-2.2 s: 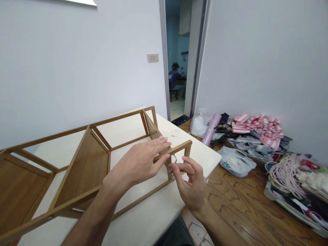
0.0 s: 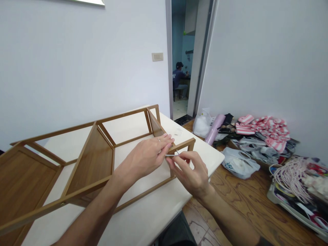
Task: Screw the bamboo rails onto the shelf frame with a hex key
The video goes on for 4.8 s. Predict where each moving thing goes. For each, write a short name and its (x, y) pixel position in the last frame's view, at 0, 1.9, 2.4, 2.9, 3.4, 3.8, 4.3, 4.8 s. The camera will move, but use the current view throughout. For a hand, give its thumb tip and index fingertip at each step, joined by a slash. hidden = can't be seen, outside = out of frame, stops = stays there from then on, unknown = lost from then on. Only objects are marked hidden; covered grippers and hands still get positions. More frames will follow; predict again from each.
bamboo shelf frame: (94, 164) (89, 166) (95, 159) (101, 155) (101, 161) (94, 163) (95, 164) (99, 161)
metal hex key: (172, 155) (172, 157) (181, 157) (188, 157) (177, 156) (172, 158) (181, 151) (180, 156)

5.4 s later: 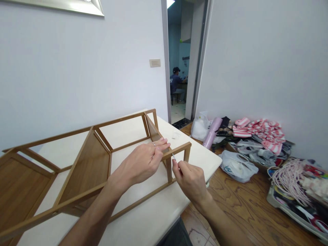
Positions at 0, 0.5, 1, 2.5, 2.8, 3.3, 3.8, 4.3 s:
metal hex key: (174, 158) (174, 158) (169, 167) (174, 159) (173, 158) (171, 158) (173, 159) (176, 163)
left hand: (162, 147)/(170, 146) (162, 147)/(170, 145) (162, 148)/(169, 145) (167, 152)/(171, 145) stops
right hand: (174, 160)/(177, 173) (173, 160)/(175, 177) (172, 157)/(167, 175) (166, 159)/(162, 176) (168, 160)/(166, 172) (169, 160)/(167, 174) (170, 159)/(163, 169) (172, 157)/(167, 164)

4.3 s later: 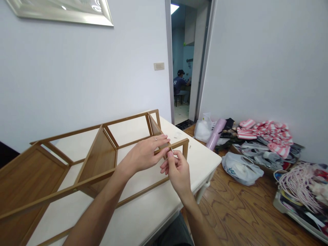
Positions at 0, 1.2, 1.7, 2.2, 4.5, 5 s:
left hand: (167, 149)/(170, 142) (89, 184)/(99, 172) (2, 229)/(20, 206) (4, 210)/(5, 203) outside outside
right hand: (171, 150)/(167, 158) (187, 145)/(190, 142) unknown

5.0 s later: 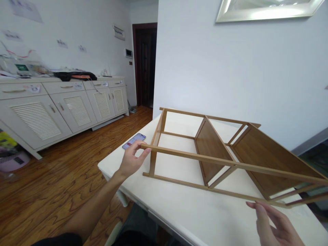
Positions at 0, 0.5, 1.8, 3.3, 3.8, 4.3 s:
bamboo shelf frame: (214, 154) (216, 154) (215, 142) stops
metal hex key: hidden (322, 188) (204, 173) hidden hidden hidden
small screw: hidden hidden (193, 162) hidden hidden (188, 169)
left hand: (149, 148)/(148, 143) (148, 149)/(147, 144) (182, 151)/(188, 151) (180, 156)/(186, 156) stops

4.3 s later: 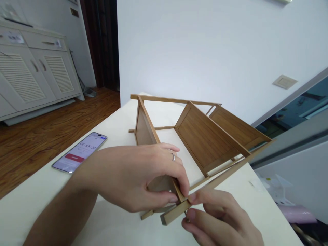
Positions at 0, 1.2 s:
bamboo shelf frame: (208, 143) (232, 158)
left hand: (171, 195)/(185, 199) (178, 209)/(185, 202)
right hand: (191, 215)/(185, 214) (186, 225)/(195, 203)

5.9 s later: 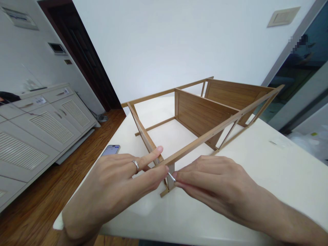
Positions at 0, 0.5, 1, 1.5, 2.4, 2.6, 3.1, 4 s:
bamboo shelf frame: hidden hidden (197, 125) (193, 126) (191, 127) (188, 127) stops
metal hex key: (172, 177) (171, 178) (170, 178) (171, 176) (167, 177) (157, 193) (159, 191) (172, 172)
right hand: (181, 184)/(174, 185) (177, 184)/(172, 189) (178, 187)/(171, 189) (185, 187)/(174, 179) (173, 183)/(167, 177) (165, 186)/(164, 184) (161, 190)/(164, 182) (177, 176)/(174, 179)

